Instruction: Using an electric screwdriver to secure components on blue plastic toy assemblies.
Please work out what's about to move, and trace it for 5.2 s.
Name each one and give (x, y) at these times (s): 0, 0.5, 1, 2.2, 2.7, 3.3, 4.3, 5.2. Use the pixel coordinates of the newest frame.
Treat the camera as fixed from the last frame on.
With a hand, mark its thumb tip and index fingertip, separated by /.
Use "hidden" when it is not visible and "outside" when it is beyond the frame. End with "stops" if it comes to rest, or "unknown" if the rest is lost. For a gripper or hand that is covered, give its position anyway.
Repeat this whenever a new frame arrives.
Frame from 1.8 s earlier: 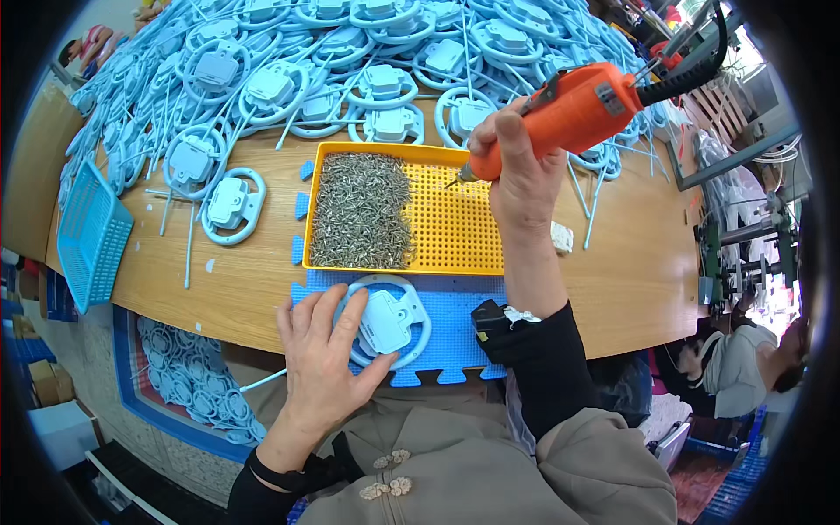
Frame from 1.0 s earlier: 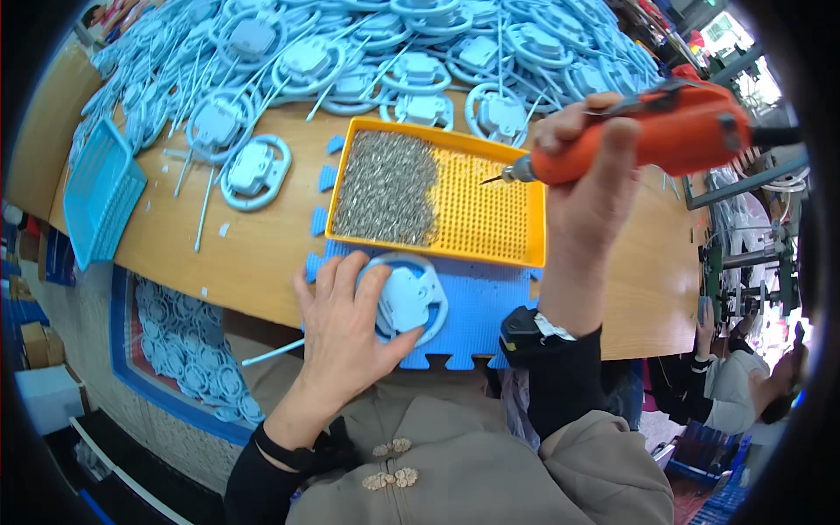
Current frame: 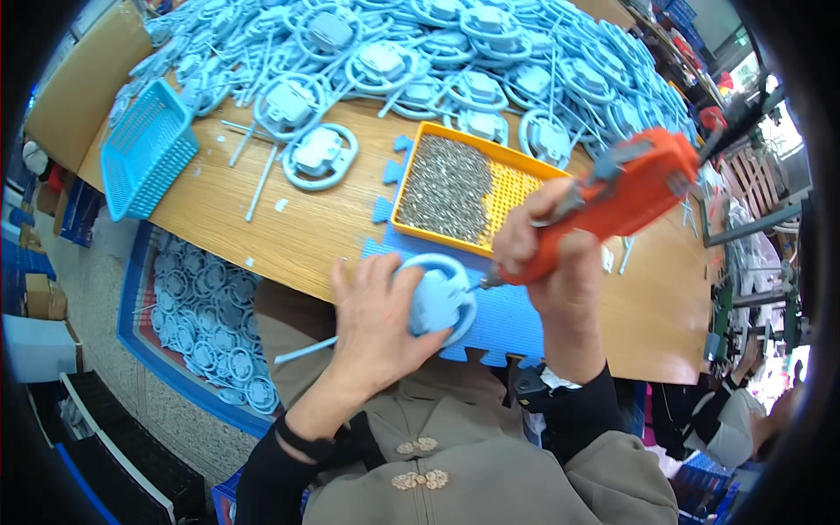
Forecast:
orange electric screwdriver: (597, 210) (637, 148) (621, 146) (602, 237) (634, 157) (628, 145) (671, 186) (623, 240)
blue toy steering wheel: (320, 155) (320, 155) (344, 215) (444, 300) hidden hidden hidden hidden
blue toy steering wheel: (289, 105) (289, 105) (289, 105) (289, 105) (289, 105) (338, 230) (461, 294) (460, 292)
left hand: (436, 327)/(420, 273) (284, 192)/(310, 127) (307, 234)/(346, 185) (455, 324)/(447, 269) (270, 258)/(269, 195) (322, 260)/(331, 205) (457, 324)/(451, 266) unknown
right hand: (580, 246)/(540, 204) (608, 140)/(594, 131) (595, 136)/(585, 130) (545, 285)/(518, 230) (610, 152)/(597, 137) (608, 139)/(589, 127) (681, 184)/(633, 146) (575, 275)/(552, 213)

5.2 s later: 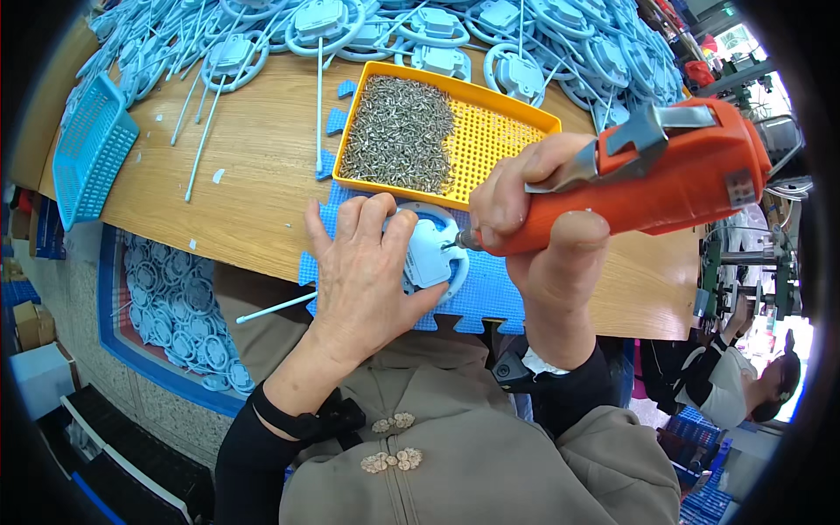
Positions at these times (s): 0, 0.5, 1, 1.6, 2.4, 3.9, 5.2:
orange electric screwdriver: (630, 184) (621, 182) (679, 158) (647, 109) (645, 108) (644, 182) (681, 172)
blue toy steering wheel: (425, 252) (424, 251) (226, 316) hidden hidden hidden hidden
blue toy steering wheel: (323, 20) (323, 20) (323, 20) (327, 39) (426, 252) (427, 253) hidden
right hand: (569, 230)/(531, 150) (576, 239)/(520, 161) (671, 187)/(618, 127) (618, 97)/(605, 86) (617, 96)/(600, 89) (613, 232)/(534, 160) (682, 205)/(634, 147)

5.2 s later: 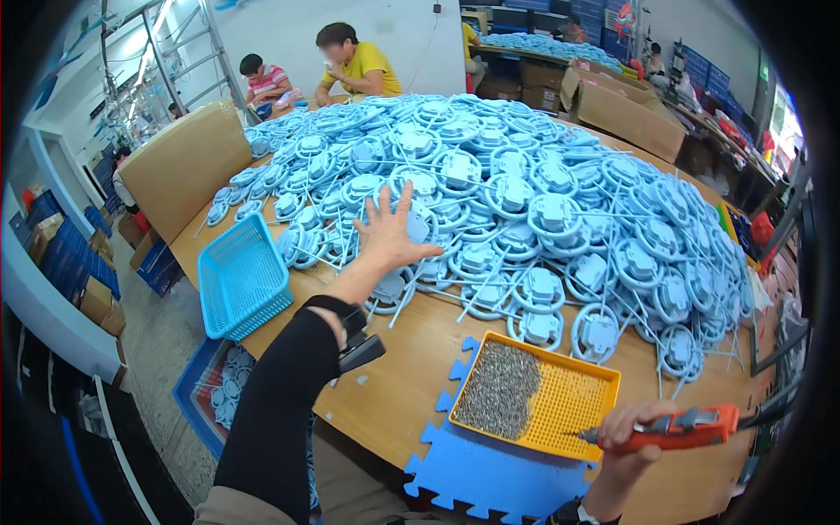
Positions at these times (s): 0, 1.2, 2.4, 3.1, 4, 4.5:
orange electric screwdriver: (669, 429) (664, 423) (658, 420) (649, 421) (645, 368) (662, 360)
blue toy steering wheel: hidden (292, 255) (303, 340) (435, 443) (452, 450) (463, 456)
blue toy steering wheel: hidden (316, 262) (316, 355) (445, 473) (483, 481) (514, 475)
left hand: (430, 251)/(406, 184) (293, 286)/(277, 241) (301, 378)/(311, 345) (424, 479)/(450, 475) (463, 503)/(495, 488) (507, 503)/(535, 481)
right hand: (653, 458)/(646, 411) (647, 441)/(647, 401) (636, 440)/(635, 398) (631, 437)/(627, 397) (611, 377)/(616, 351) (632, 361)/(636, 344)

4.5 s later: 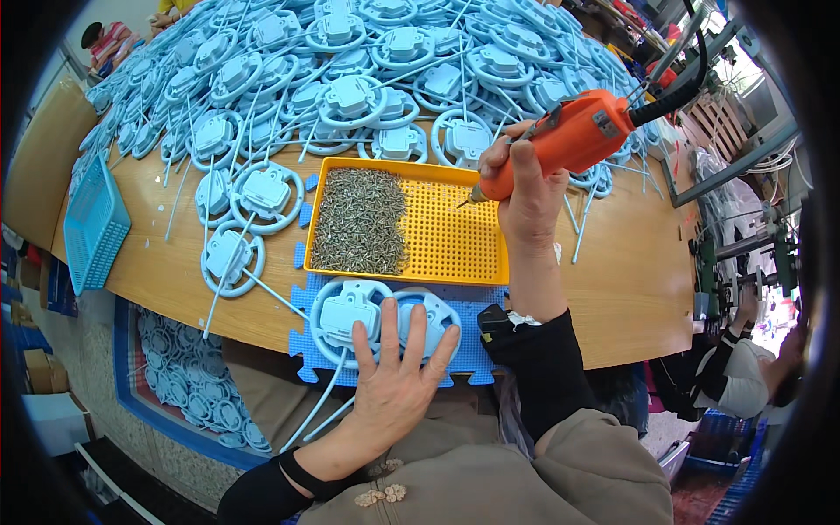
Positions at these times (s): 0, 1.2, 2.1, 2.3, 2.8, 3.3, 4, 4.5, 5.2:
orange electric screwdriver: (558, 142) (405, 446) (644, 237) (603, 168) (573, 154) (529, 243) (317, 229) (734, 400) (611, 260)
blue toy steering wheel: (352, 320) (334, 316) (333, 320) (337, 316) (350, 320) (355, 318) (348, 313) (195, 390) hidden
blue toy steering wheel: (420, 329) (423, 328) (432, 324) (441, 326) (441, 326) (441, 326) (441, 326) (441, 326) (230, 399)
left hand: (429, 368)/(448, 330) (429, 369)/(410, 300) (439, 356)/(406, 311) (434, 361)/(400, 304) (366, 357)/(318, 302) (369, 344)/(324, 300) (371, 335)/(324, 296) (304, 385)/(243, 341) (258, 422)/(209, 388)
right hand: (514, 142)/(515, 130) (573, 320)/(502, 242) (552, 194)/(531, 168) (531, 148)/(530, 139) (513, 144)/(515, 143) (549, 181)/(493, 144) (307, 251)/(322, 224) (600, 291)/(574, 221) (521, 298)/(537, 220)

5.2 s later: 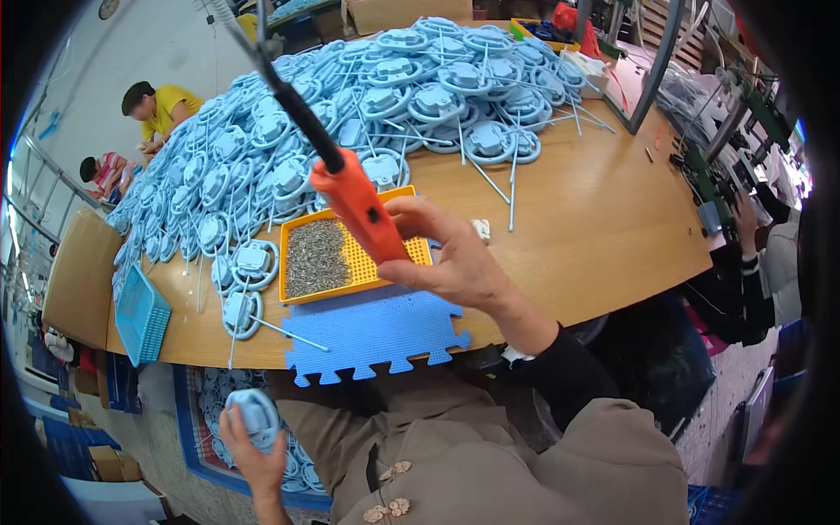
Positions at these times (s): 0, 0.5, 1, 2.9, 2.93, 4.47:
orange electric screwdriver: (361, 210) (220, 255) stops
blue toy steering wheel: (253, 419) (237, 441) hidden hidden hidden hidden
small white wad: (480, 231) (458, 228) (250, 518) hidden hidden (467, 235)
left hand: (277, 436)/(233, 406) (258, 448)/(224, 431) (236, 443)/(203, 434) (319, 421)/(299, 407) (319, 421)/(299, 407) (222, 404)/(198, 388)
right hand: (386, 270)/(382, 211) (459, 241)/(467, 219) (306, 524)/(219, 475) unknown

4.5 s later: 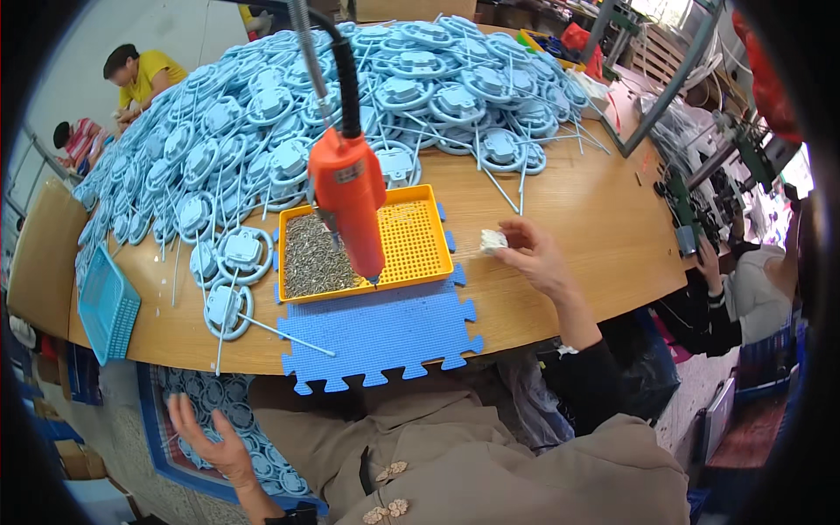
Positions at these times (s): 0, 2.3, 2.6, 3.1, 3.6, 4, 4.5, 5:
orange electric screwdriver: (350, 199) (350, 199) (350, 199) (350, 199) (416, 146) (449, 165) (448, 140) (433, 151)
blue toy steering wheel: (244, 253) (244, 253) (244, 253) (244, 253) (234, 255) (230, 278) (346, 367) (364, 348)
small white wad: (493, 241) (454, 243) (454, 243) (454, 243) (454, 243) (454, 243) hidden hidden

